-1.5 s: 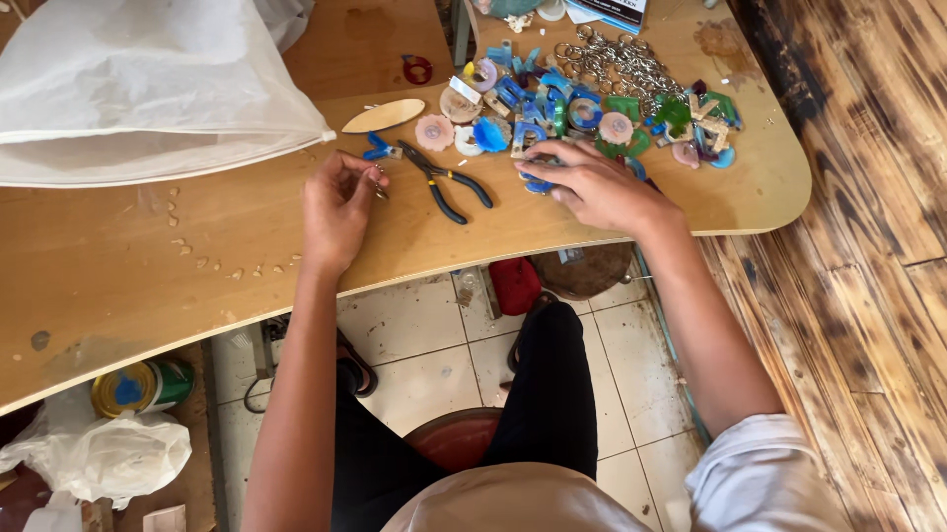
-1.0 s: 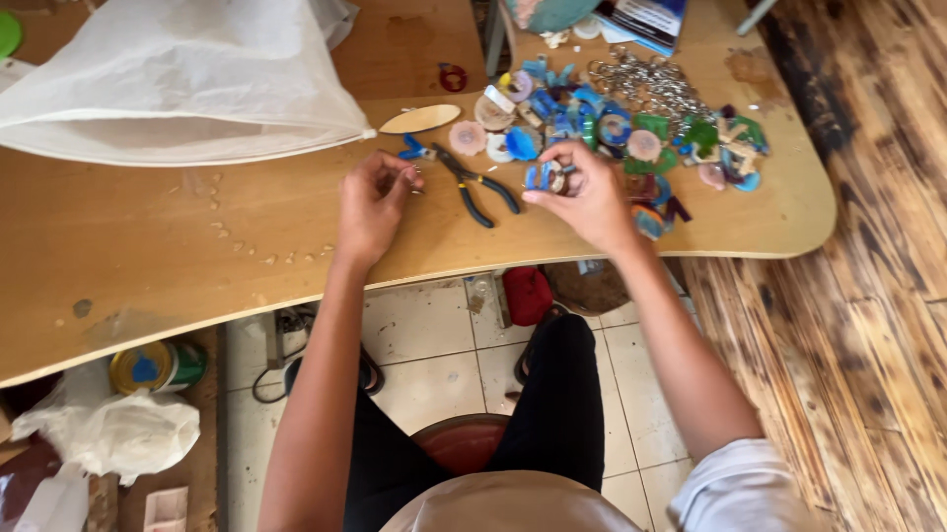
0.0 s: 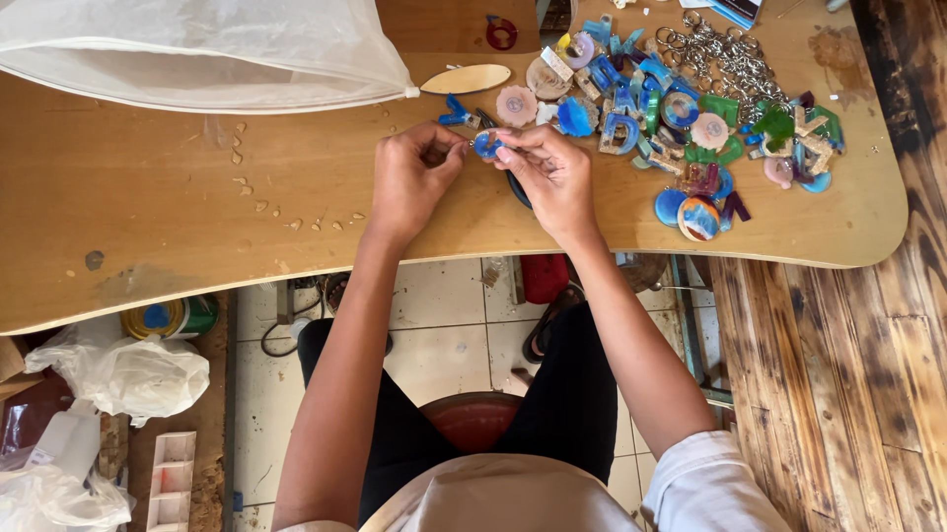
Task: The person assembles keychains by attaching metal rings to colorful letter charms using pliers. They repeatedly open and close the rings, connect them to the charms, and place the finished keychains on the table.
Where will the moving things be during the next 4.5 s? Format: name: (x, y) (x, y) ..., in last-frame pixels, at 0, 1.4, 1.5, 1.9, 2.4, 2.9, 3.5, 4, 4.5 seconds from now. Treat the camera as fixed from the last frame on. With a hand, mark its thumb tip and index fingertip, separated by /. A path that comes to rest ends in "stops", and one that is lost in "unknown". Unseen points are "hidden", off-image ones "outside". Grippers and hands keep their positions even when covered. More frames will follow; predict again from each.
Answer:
black and yellow pliers: (506, 160) (526, 149) (529, 154) (535, 176) (508, 176) (519, 177) (526, 176) stops
blue resin letter charm: (487, 145) (471, 154) (470, 154) (470, 153) (478, 159) (477, 166) (476, 168) (478, 168) (484, 174)
right hand: (499, 151)/(500, 137) (540, 153)/(541, 182) (561, 140)/(545, 157) (576, 168)/(563, 200) (561, 168)/(560, 205) (571, 165)/(575, 200) (570, 155)/(574, 189) stops

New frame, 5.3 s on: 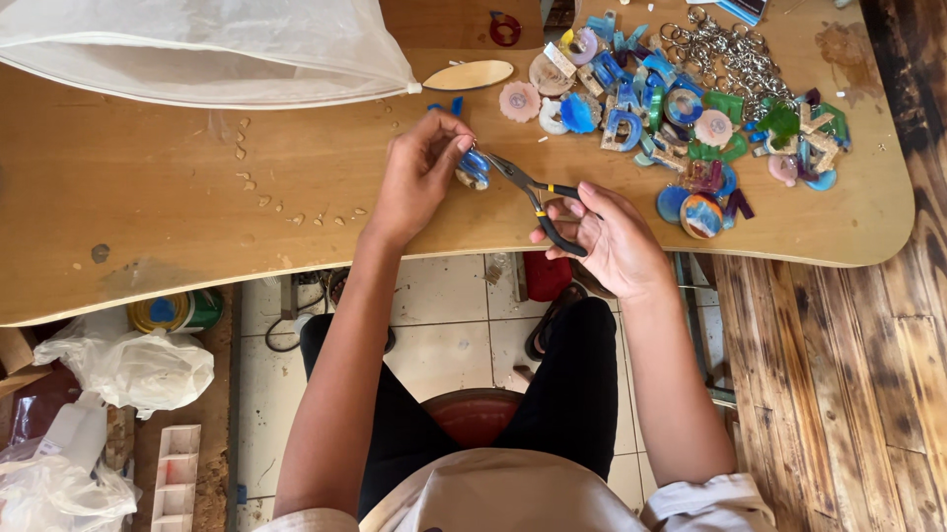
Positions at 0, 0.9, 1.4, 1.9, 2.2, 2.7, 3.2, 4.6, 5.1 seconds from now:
black and yellow pliers: (533, 189) (515, 175) (515, 175) (522, 173) (517, 173) (522, 173) stops
right hand: (585, 190)/(583, 216) (566, 165)/(565, 195) (565, 163)/(566, 196) (570, 163)/(570, 194) (565, 163)/(564, 194) (567, 159)/(566, 192) (584, 158)/(577, 181) (569, 151)/(577, 178) (572, 157)/(580, 182)

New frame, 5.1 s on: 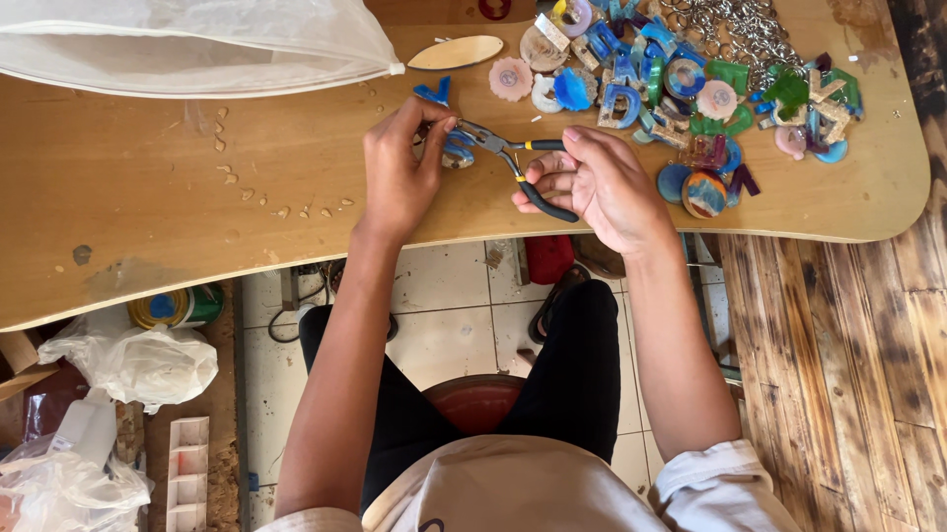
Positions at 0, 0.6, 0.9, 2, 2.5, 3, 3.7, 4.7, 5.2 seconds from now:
black and yellow pliers: (516, 155) (516, 154) (518, 154) (530, 148) (511, 156) (515, 158) (520, 157) (522, 155) (517, 122)
left hand: (448, 116)/(447, 129) (449, 119)/(447, 128) (449, 119)/(447, 129) (441, 112)/(439, 126) (442, 117)/(442, 125) (446, 120)/(447, 130) (446, 120)/(449, 130) (449, 118)/(448, 129) (442, 105)/(451, 107)

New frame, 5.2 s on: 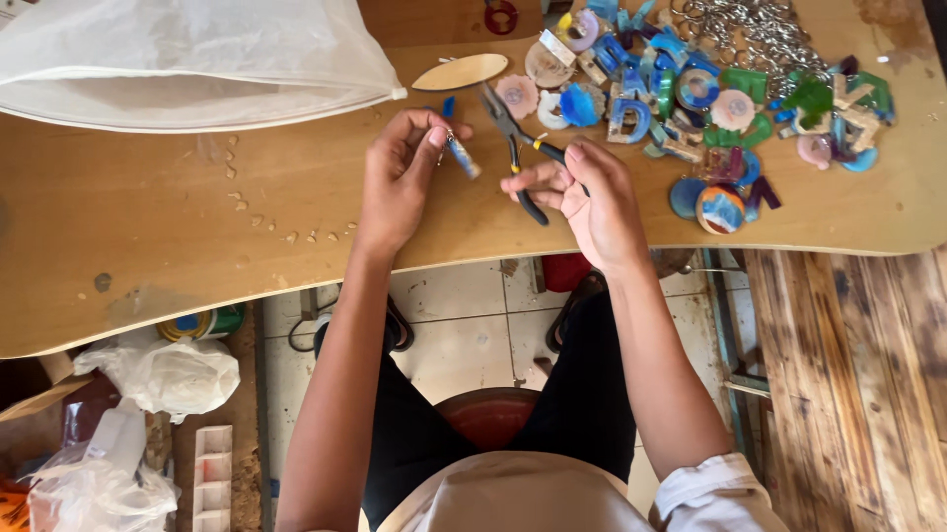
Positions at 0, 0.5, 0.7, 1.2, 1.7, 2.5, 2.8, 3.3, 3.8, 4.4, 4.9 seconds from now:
black and yellow pliers: (519, 143) (501, 171) (494, 172) (496, 175) (493, 176) (508, 164) (510, 163) (503, 167) stops
blue resin letter charm: (463, 158) (434, 158) (435, 160) (440, 167) (444, 171) (442, 166) (442, 160) (443, 160) (446, 165) (447, 171) (439, 176)
left hand: (443, 129)/(453, 131) (426, 122)/(429, 128) (428, 123)/(431, 130) (434, 129)/(435, 140) (440, 131)/(441, 142) (433, 128)/(436, 137) (433, 125)/(436, 131) (433, 125)/(440, 132) (437, 127)/(442, 136) (444, 132)/(447, 141) (434, 133)/(439, 144)
right hand: (572, 147)/(570, 182) (537, 180)/(533, 202) (531, 183)/(531, 210) (522, 189)/(523, 219) (528, 174)/(515, 203) (540, 165)/(516, 153) (542, 160)/(523, 150) (550, 159)/(518, 156) stops

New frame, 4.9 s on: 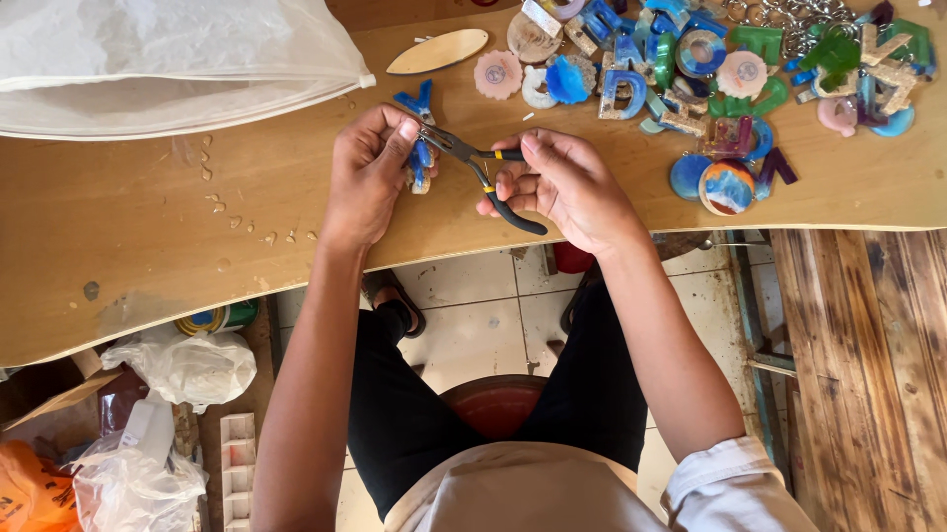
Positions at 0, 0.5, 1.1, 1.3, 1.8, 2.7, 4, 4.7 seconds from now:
black and yellow pliers: (482, 163) (485, 166) (484, 166) (481, 168) (516, 171) (490, 116) (472, 117) (472, 124)
blue resin letter charm: (420, 167) (420, 167) (416, 164) (412, 167) (433, 193) (446, 187) (463, 172) (452, 175)
metal key ring with chain: (419, 129) (422, 131) (415, 128) (413, 132) (442, 168) (447, 157) (465, 156) (447, 153)
left hand: (412, 121)/(419, 133) (414, 122)/(419, 134) (411, 120)/(415, 138) (408, 124)/(406, 146) (446, 154)/(442, 172) (450, 145)/(452, 155) (470, 168)/(475, 140) (443, 148)/(449, 143)
right hand: (526, 142)/(493, 145) (522, 146)/(485, 156) (513, 150)/(484, 169) (505, 153)/(487, 176) (533, 151)/(519, 163) (489, 164)/(478, 146) (478, 153)/(475, 151) (514, 125)/(492, 145)

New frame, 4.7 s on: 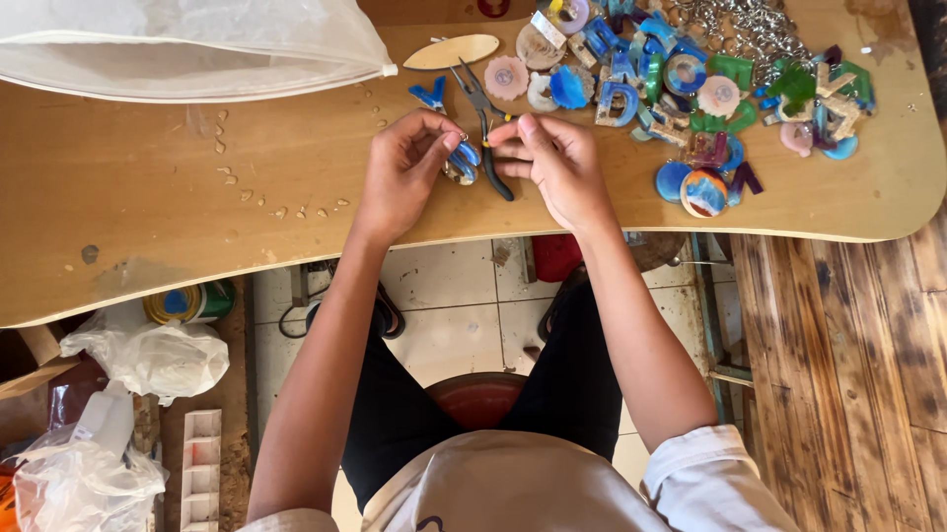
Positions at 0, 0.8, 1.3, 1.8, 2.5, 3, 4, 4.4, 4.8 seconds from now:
black and yellow pliers: (485, 115) (509, 157) (504, 160) (497, 175) (502, 172) (502, 174) (514, 172) (534, 134) (502, 125)
metal key ring with chain: (460, 140) (453, 130) (453, 130) (447, 126) (450, 136) (446, 133) (454, 137) (451, 134) (447, 133)
left hand: (457, 136)/(462, 132) (448, 126)/(454, 123) (448, 128)/(454, 125) (442, 122)/(446, 119) (461, 132)/(465, 131) (449, 128)/(451, 133) (455, 138)/(458, 136) (452, 129)/(456, 128) (450, 129)/(456, 130)
right hand: (525, 119)/(501, 136) (546, 156)/(525, 184) (548, 164)/(522, 150) (548, 169)/(552, 161) (544, 162)/(546, 157) (533, 165)/(507, 175) (544, 156)/(522, 160) (576, 135)/(555, 128) (498, 144)/(497, 120)

